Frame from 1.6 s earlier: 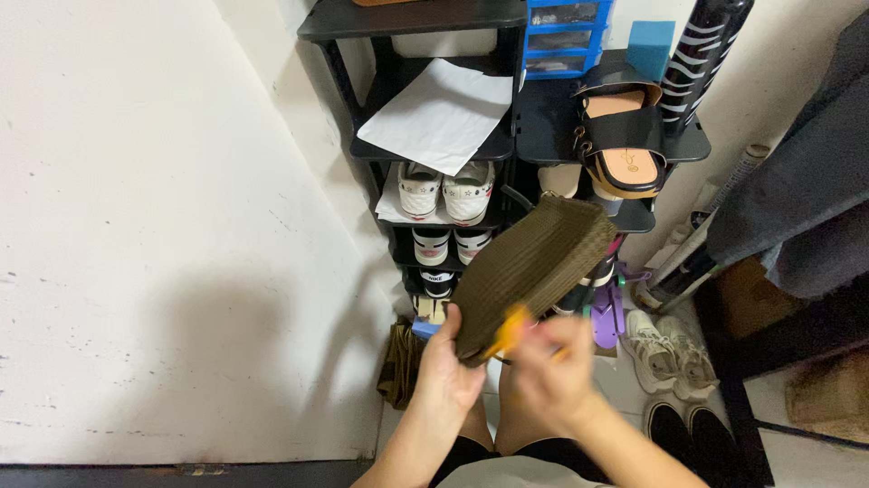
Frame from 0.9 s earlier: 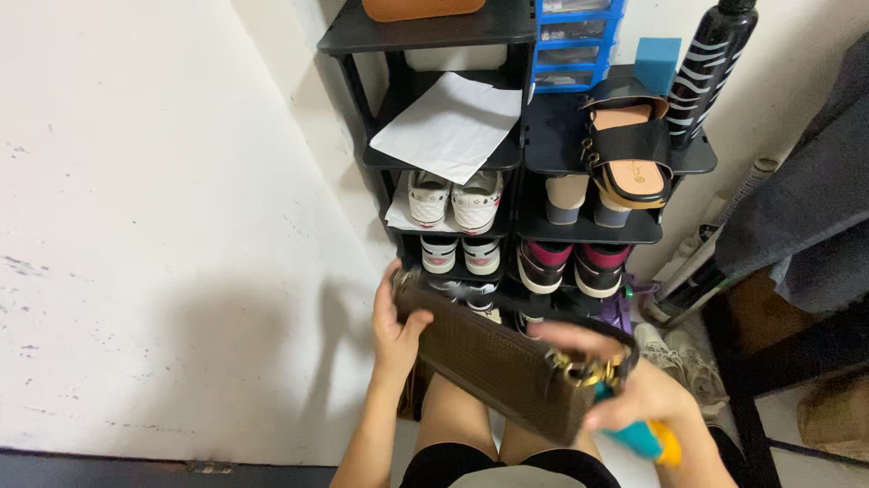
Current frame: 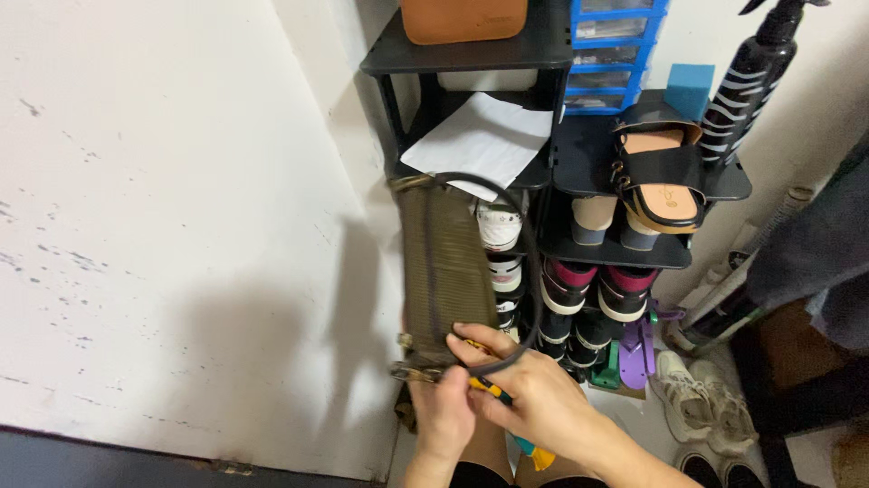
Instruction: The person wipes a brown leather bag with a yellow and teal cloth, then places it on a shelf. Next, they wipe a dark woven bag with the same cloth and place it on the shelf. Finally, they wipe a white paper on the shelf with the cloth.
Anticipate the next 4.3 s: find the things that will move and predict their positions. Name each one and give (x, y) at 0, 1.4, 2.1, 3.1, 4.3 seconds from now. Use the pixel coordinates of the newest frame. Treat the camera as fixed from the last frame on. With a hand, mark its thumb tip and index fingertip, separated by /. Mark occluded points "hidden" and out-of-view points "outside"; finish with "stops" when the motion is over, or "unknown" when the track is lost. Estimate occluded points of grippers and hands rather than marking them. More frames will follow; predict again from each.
dark olive woven bag: (445, 275) outside outside stops
yellow, teal and purple cloth: (513, 418) (626, 59) (629, 93) (569, 305) (536, 156)
white paper sheet: (479, 144) (479, 144) (479, 144) (461, 180) (432, 288)
left hand: (469, 358)/(466, 329) outside (379, 9)/outside (464, 218)/(476, 207) (396, 288)/(410, 269)
right hand: (480, 401)/(454, 342) (580, 1)/outside (605, 23)/outside (581, 287)/(577, 260) (508, 170)/(519, 135)

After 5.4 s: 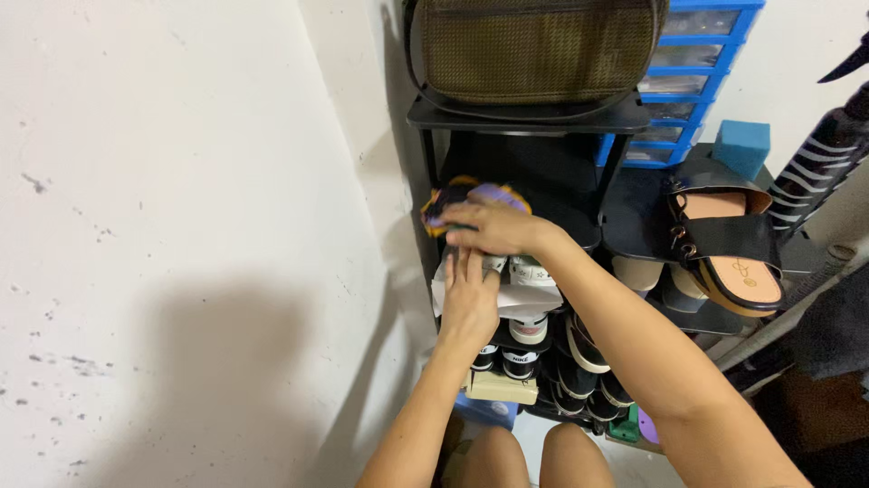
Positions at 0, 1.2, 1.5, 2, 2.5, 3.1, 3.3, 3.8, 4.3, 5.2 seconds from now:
yellow, teal and purple cloth: (478, 203) (680, 188) (681, 263) (565, 301) (523, 198) (542, 204) stops
white paper sheet: (505, 294) (501, 246) (495, 219) (495, 209) (506, 175) (504, 167) (504, 160) (500, 162) (504, 161) (518, 182)
left hand: (492, 288)/(491, 277) (429, 244)/(408, 212) (441, 236)/(398, 217) (526, 249)/(440, 240) (531, 254)/(504, 215) (409, 178)/(389, 152) (426, 144)/(403, 123) (425, 139)/(418, 141) (425, 146)/(415, 142) (478, 233)/(467, 220)
right hand: (450, 240)/(441, 222) (713, 207)/(715, 169) (736, 296)/(736, 268) (613, 321)/(591, 290) (544, 213)/(525, 200) (451, 190)/(461, 145) (423, 152)/(436, 115) (429, 142)/(424, 139) (422, 149)/(421, 147) (510, 226)/(501, 201)

